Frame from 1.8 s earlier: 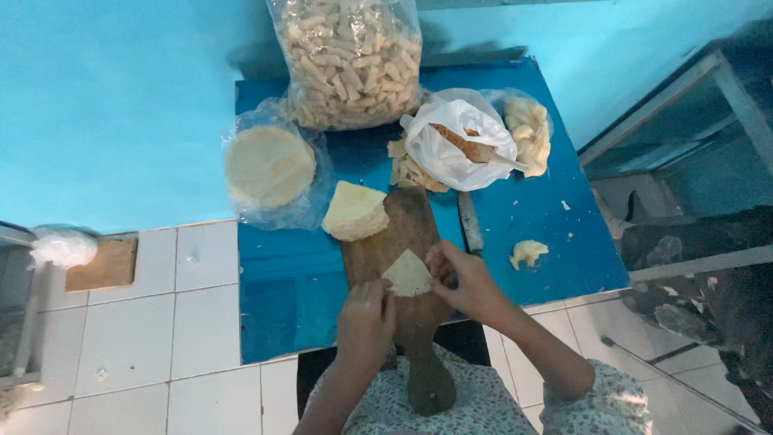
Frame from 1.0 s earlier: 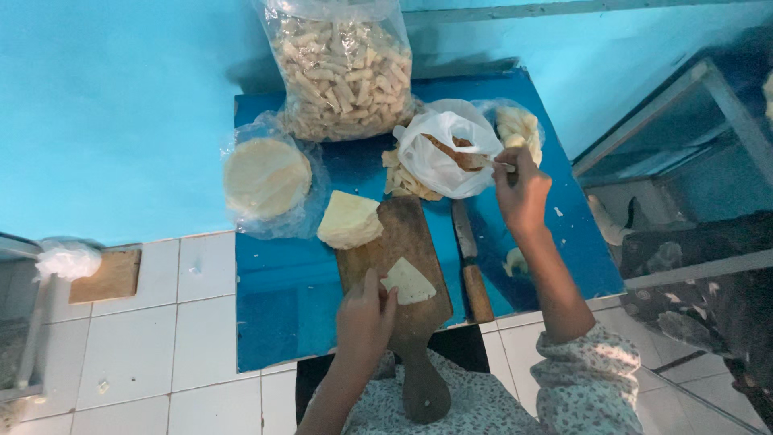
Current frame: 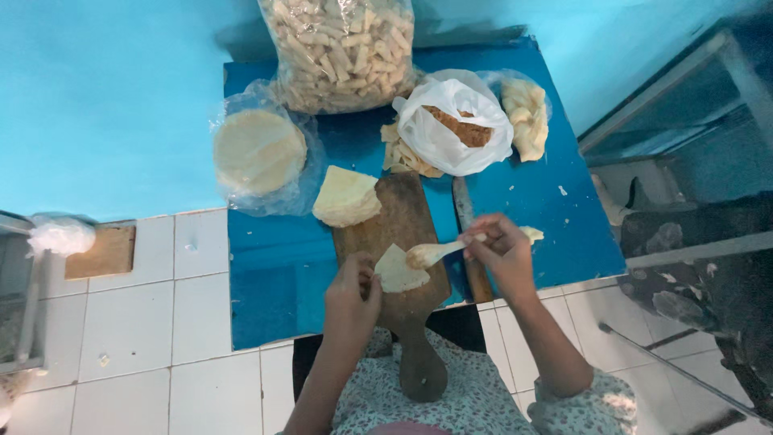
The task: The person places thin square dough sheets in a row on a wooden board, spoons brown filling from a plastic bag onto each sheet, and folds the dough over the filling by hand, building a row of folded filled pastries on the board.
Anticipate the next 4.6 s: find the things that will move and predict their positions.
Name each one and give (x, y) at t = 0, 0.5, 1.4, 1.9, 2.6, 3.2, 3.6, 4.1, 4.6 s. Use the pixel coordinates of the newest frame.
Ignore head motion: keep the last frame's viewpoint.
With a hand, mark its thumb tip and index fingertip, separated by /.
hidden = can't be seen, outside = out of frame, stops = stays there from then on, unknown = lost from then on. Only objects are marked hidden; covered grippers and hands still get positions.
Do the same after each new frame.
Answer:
small plastic spoon: (440, 251) (418, 276) (497, 111) (495, 138) (491, 145) (482, 145) stops
left hand: (378, 278)/(371, 261) (384, 275)/(374, 258) (389, 280)/(390, 260) (394, 277)/(393, 258) (392, 280)/(393, 262) (388, 284)/(390, 259) (393, 281)/(391, 258) (391, 282)/(387, 256) (393, 281)/(390, 267)
right hand: (471, 240)/(475, 226) (446, 278)/(438, 274) (520, 115)/(534, 95) (518, 150)/(522, 128) (514, 162)/(528, 130) (422, 282)/(427, 252) (413, 280)/(423, 250) (402, 289)/(406, 270) (410, 296)/(410, 273)

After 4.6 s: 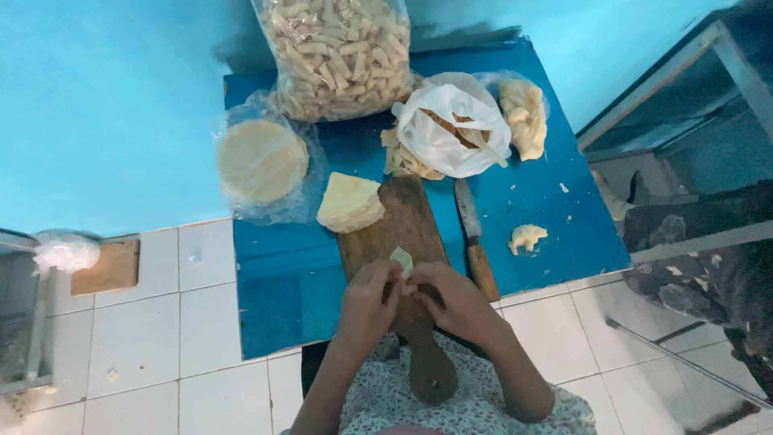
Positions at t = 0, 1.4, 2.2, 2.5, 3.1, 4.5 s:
right hand: (418, 298)/(417, 275) (416, 280)/(411, 253) (415, 288)/(415, 274) (414, 286)/(415, 273) (412, 277)/(418, 262) (410, 276)/(405, 257)

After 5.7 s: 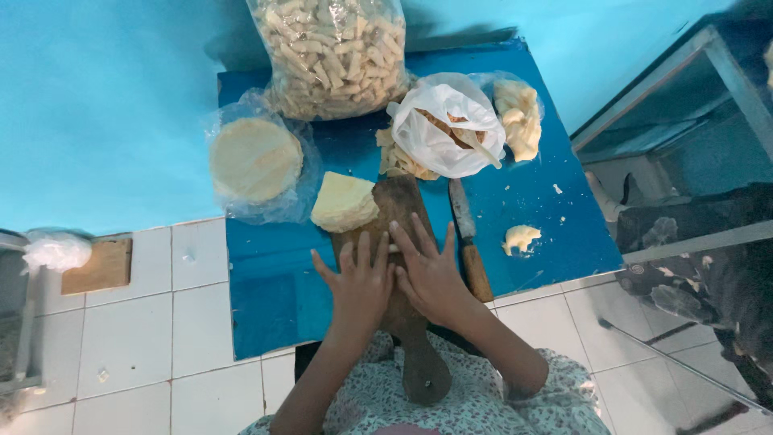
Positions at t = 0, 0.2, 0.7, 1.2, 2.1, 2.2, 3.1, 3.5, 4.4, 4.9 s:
thin dough sheet: (393, 249) (386, 245) (371, 225) hidden hidden hidden hidden hidden hidden hidden
small bunch of dough sheets: hidden hidden hidden hidden (336, 185) (339, 197) (371, 260) (376, 263) (336, 265) (364, 266)
thin dough sheet: hidden hidden hidden hidden hidden hidden hidden (386, 272) (374, 226) (378, 224)
left hand: (388, 266)/(381, 236) (384, 260)/(376, 226) (352, 267)/(348, 237) (344, 266)/(341, 241) (335, 260)/(344, 242) (332, 254)/(345, 230) (379, 279)/(386, 273) (374, 276)/(387, 284) (312, 284)/(330, 269) (348, 292)/(373, 281)
right hand: (401, 271)/(397, 233) (402, 264)/(395, 227) (384, 225)/(360, 192) unknown

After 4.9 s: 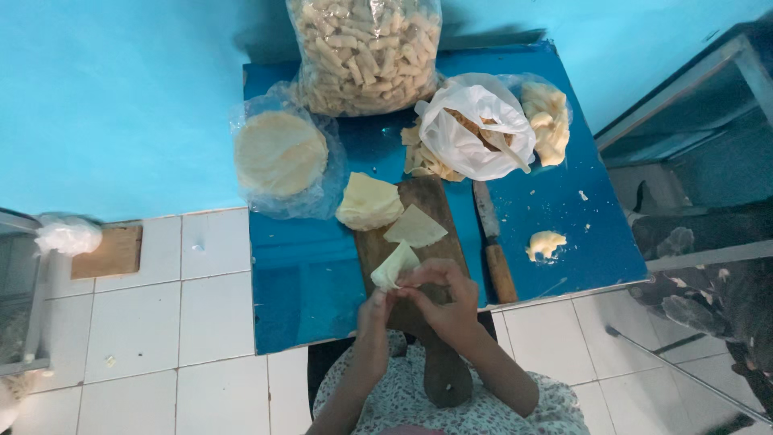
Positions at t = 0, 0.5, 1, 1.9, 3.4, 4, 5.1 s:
small bunch of dough sheets: (394, 267) (382, 269) (339, 265) (347, 267) (340, 269) stops
thin dough sheet: hidden (416, 266) (406, 243) (410, 245) (427, 263) (408, 222) (419, 237)
left hand: (377, 292)/(400, 282) (372, 285)/(389, 286) (318, 283)/(337, 269) (329, 284)/(346, 270) (424, 262)/(415, 250) (405, 252)/(398, 237) (406, 247)/(394, 226)
right hand: (401, 289)/(419, 268) (431, 271)/(449, 246) (410, 263)/(413, 245) (431, 249)/(438, 219) (440, 251)/(436, 227) (421, 220)/(416, 195) (441, 248)/(451, 224)

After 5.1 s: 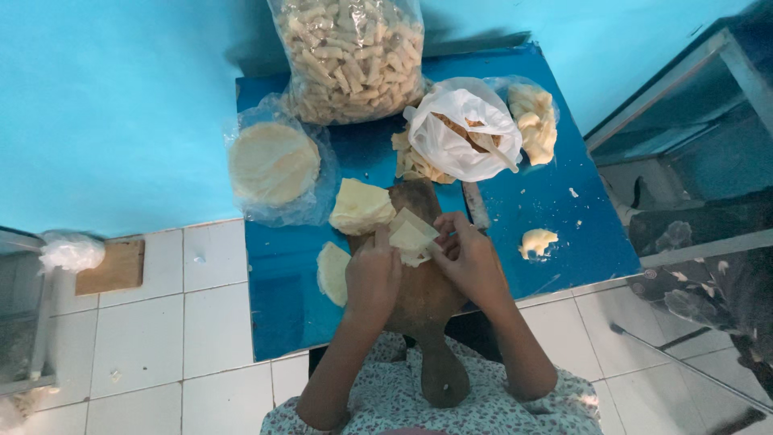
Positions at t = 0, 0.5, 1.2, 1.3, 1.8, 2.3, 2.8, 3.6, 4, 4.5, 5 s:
small bunch of dough sheets: (333, 272) (338, 262) (360, 273) (362, 278) (385, 289) (372, 270) (367, 272) (381, 279) (379, 276) (400, 284) (362, 283)
thin dough sheet: hidden hidden hidden hidden (411, 296) (428, 277) (417, 253) (409, 259) (414, 255) stops
left hand: (396, 249)/(384, 229) (355, 283)/(345, 273) (349, 277)/(348, 274) (357, 280)/(355, 277) (378, 281)/(384, 269) (413, 275)/(411, 257) (406, 260)/(403, 235) (369, 275)/(358, 275) (382, 295)/(381, 286) (378, 293)/(377, 275) (385, 294)/(407, 279)
right hand: (431, 249)/(439, 224) (433, 264)/(443, 246) (375, 314)/(382, 282) (365, 314)/(376, 273) (419, 289)/(425, 256) (433, 278)/(440, 240) (424, 253)/(430, 227) (415, 278)/(411, 253) (395, 309)/(405, 275) (435, 276)/(442, 252) (425, 320)/(419, 308)

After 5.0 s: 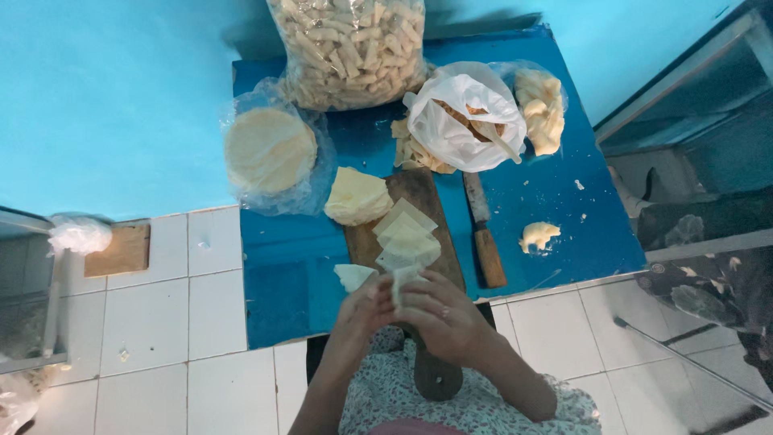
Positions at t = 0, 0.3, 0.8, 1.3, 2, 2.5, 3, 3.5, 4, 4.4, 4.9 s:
small bunch of dough sheets: (353, 277) (353, 277) (353, 277) (362, 279) (400, 303) (420, 306) (435, 317) (411, 292) (405, 293) (411, 299) (411, 299)
thin dough sheet: (405, 285) (417, 286) (416, 262) (408, 266) (404, 274) stops
thin dough sheet: hidden hidden hidden hidden hidden hidden hidden hidden (361, 185) (368, 189) (325, 163)
left hand: (374, 289)/(399, 274) (406, 293)/(408, 268) (404, 274)/(395, 244) (360, 284)/(353, 269) (404, 306)/(400, 294) (405, 297)/(413, 297) (415, 327)/(415, 318) (392, 297)/(389, 292) (358, 222)/(355, 210) (360, 196)/(359, 192) (323, 167)/(320, 165)
right hand: (415, 316)/(408, 304) (429, 290)/(444, 256) (429, 258)/(442, 234) (432, 268)/(441, 249) (415, 297)/(422, 268) (437, 294)/(446, 262) (447, 310)/(455, 269) (419, 277)/(421, 248) (419, 295)/(419, 275) (409, 258)/(404, 232) (386, 241)/(385, 212)

